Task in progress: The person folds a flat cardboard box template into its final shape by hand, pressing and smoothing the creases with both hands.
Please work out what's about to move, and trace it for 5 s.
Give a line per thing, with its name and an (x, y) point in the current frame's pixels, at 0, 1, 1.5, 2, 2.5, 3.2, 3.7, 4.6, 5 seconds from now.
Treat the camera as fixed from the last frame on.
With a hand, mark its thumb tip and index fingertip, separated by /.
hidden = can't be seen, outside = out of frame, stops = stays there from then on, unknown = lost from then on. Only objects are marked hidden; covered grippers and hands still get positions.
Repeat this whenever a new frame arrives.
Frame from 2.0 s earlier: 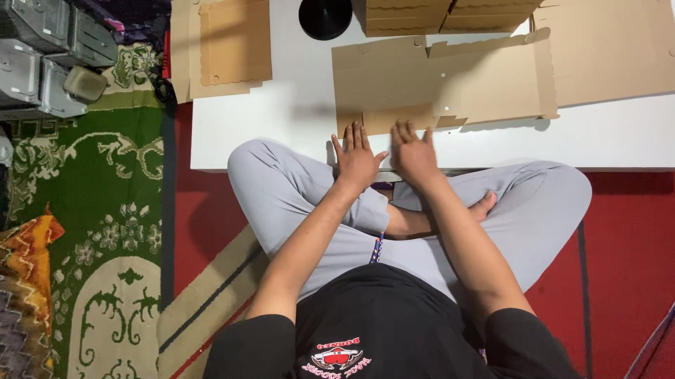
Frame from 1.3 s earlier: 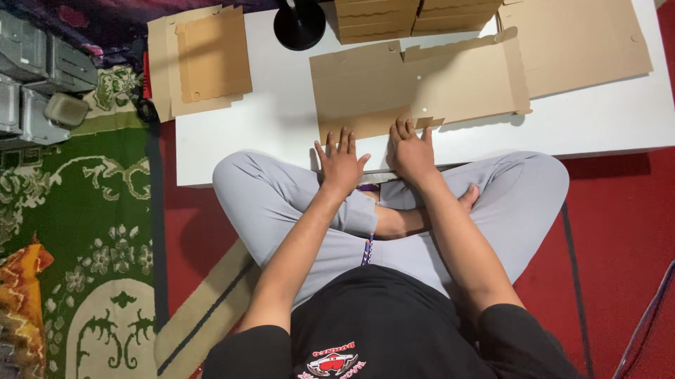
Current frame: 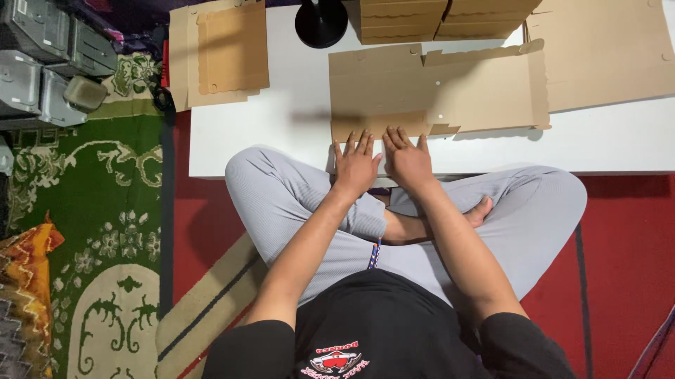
left hand: (381, 155)/(372, 136) (378, 156)/(372, 143) (377, 156)/(370, 144) (378, 154)/(371, 142) (382, 157)/(373, 145) (376, 154)/(361, 143) (389, 161)/(387, 135) (347, 148)/(346, 120) (350, 148)/(355, 128)
right hand: (390, 162)/(385, 135) (389, 157)/(386, 146) (405, 152)/(405, 143) (399, 153)/(399, 146) (403, 152)/(401, 145) (409, 147)/(411, 140) (400, 155)/(405, 144) (407, 149)/(410, 147) (388, 154)/(388, 133)

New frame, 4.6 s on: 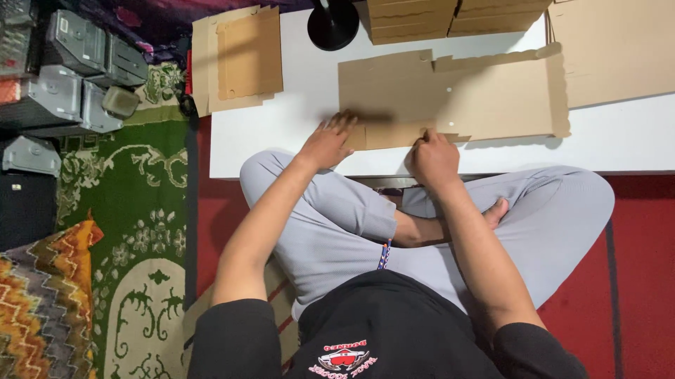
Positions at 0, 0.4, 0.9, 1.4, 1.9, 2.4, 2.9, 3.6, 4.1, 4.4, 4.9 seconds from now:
left hand: (355, 151)/(354, 123) (358, 150)/(364, 130) (357, 147)/(363, 128) (358, 148)/(364, 128) (357, 149)/(363, 129) (359, 149)/(365, 131) (360, 149)/(365, 129) (353, 152)/(363, 123) (354, 152)/(359, 131) stops
right hand: (415, 152)/(419, 149) (395, 157)/(396, 136) (364, 159)/(371, 128) (379, 160)/(393, 130) (390, 164)/(400, 132) (368, 156)/(383, 125) (393, 184)/(392, 151) (395, 172)/(391, 155) (401, 161)/(395, 144) (412, 150)/(410, 137) (409, 152)/(410, 136)

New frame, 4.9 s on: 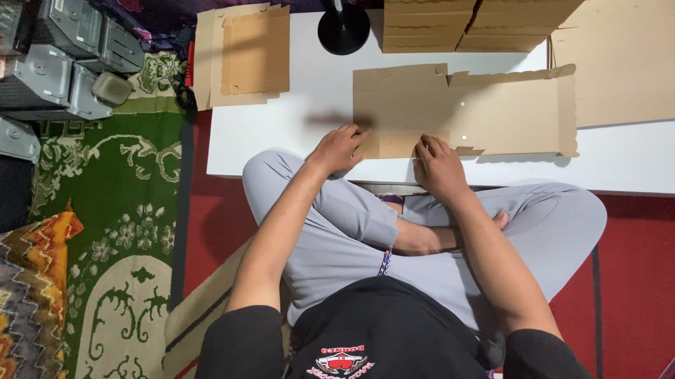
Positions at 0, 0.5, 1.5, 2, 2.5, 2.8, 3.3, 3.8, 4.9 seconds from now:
left hand: (362, 158)/(366, 136) (363, 157)/(368, 132) (374, 165)/(380, 142) (370, 158)/(381, 142) stops
right hand: (415, 161)/(417, 146) (407, 164)/(410, 146) (380, 178)/(386, 152) (375, 182)/(380, 155) (379, 181)/(385, 153) (399, 167)/(414, 144) (383, 178)/(387, 152) (374, 182)/(380, 156) (373, 184)/(377, 157)

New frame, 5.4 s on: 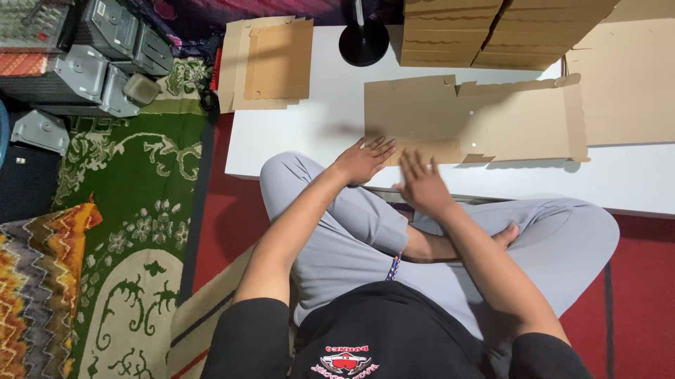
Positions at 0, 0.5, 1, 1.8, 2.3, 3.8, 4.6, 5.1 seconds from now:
right hand: (395, 186)/(400, 157) (405, 174)/(417, 149) (414, 168)/(424, 145) (392, 186)/(397, 159) (399, 181)/(405, 155) (409, 166)/(420, 144) (398, 187)/(399, 158) (390, 185)/(391, 161)

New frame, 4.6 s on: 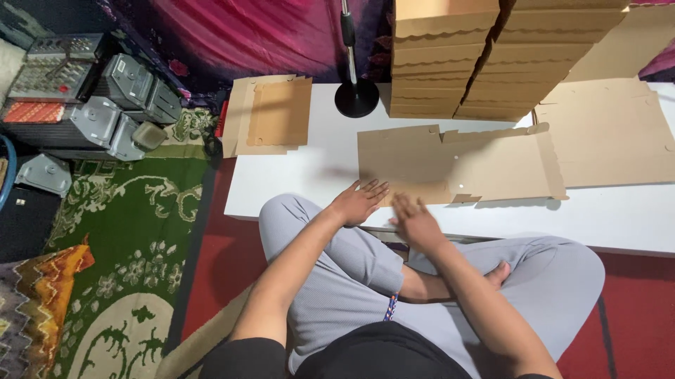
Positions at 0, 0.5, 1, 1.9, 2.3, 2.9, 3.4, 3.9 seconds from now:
flat brown cardboard box template: (457, 163) (458, 163) (458, 164) (458, 163) (458, 163) (458, 162) (456, 161) (429, 164)
left hand: (377, 206)/(388, 191) (378, 205)/(388, 191) (377, 206)/(388, 191) (377, 206)/(388, 191) (378, 206)/(388, 191) (377, 205)/(388, 191) (381, 205)/(389, 190) (376, 199)/(368, 188)
right hand: (393, 228)/(392, 201) (385, 226)/(385, 203) (380, 228)/(382, 204) (405, 208)/(414, 187) (390, 224)/(393, 198) (440, 199)/(447, 194) (405, 219)/(415, 197) (396, 224)/(390, 210)

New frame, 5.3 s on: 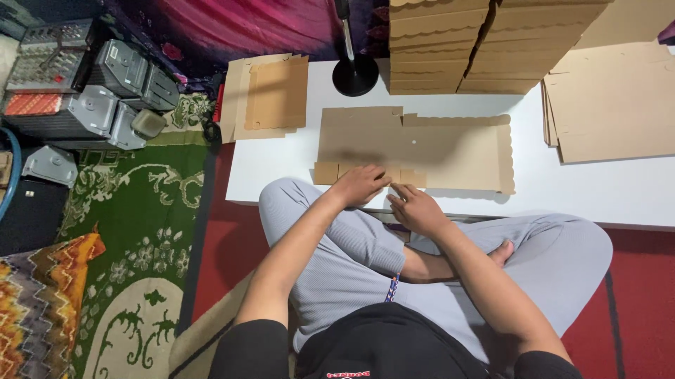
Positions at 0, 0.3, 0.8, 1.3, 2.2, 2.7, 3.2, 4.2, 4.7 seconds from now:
flat brown cardboard box template: (415, 149) (414, 149) (408, 148) (403, 147) (403, 147) (400, 148) stops
left hand: (382, 189)/(387, 182) (385, 193)/(393, 182) (384, 188)/(389, 184) (388, 185)/(385, 183) (395, 184)/(384, 179) (397, 185)/(381, 179) (397, 184)/(380, 180) (397, 183)/(381, 181) (394, 186)/(405, 179)
right hand: (394, 206)/(388, 196) (399, 200)/(394, 195) (414, 195)/(418, 192) (411, 188)/(408, 182) (418, 191)/(414, 185) (426, 190)/(424, 180) (437, 181)/(444, 177) (446, 182)/(453, 180) (428, 192)/(435, 185)

